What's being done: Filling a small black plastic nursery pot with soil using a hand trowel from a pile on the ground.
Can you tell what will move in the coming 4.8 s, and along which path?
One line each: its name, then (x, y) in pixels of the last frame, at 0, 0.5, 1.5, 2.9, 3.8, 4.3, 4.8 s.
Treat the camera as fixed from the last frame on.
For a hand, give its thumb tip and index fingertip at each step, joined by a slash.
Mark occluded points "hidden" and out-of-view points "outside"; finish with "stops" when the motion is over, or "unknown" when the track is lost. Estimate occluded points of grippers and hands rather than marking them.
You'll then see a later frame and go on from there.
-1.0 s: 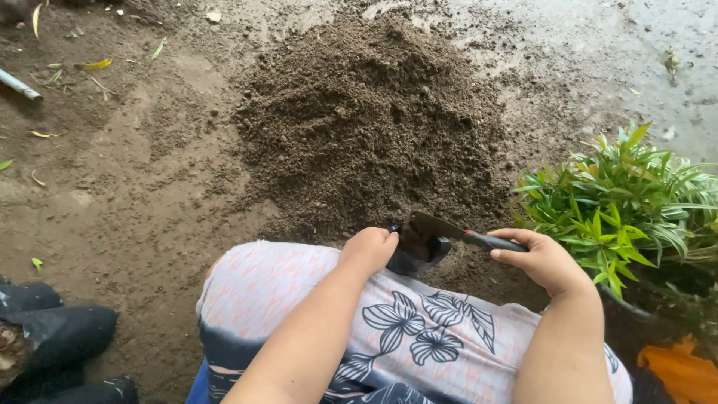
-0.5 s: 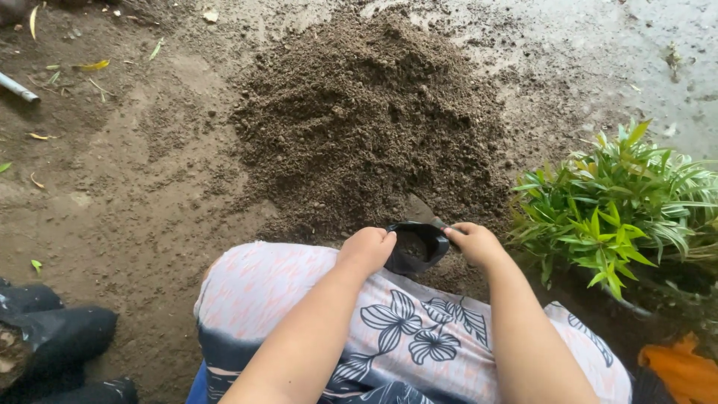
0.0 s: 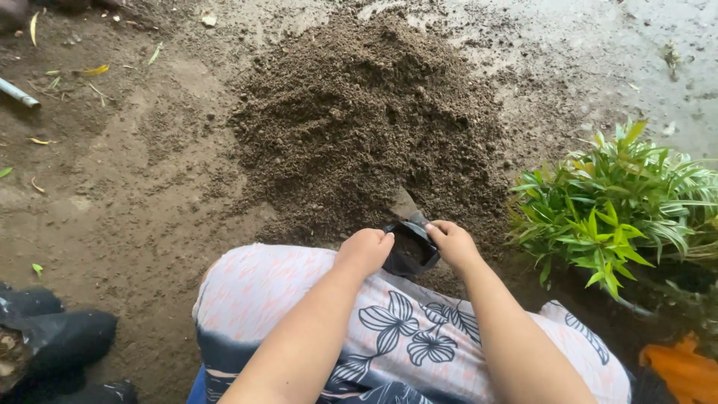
hand trowel with grey and red handle: (417, 218) (433, 205) (455, 200) (437, 205) (445, 190) (428, 217) (421, 215)
right hand: (426, 228)/(430, 227) (451, 215)/(449, 214) (475, 224)/(478, 204) (449, 222)/(452, 213) (453, 216)/(459, 202) (438, 231)/(439, 223) (441, 227)/(428, 222)

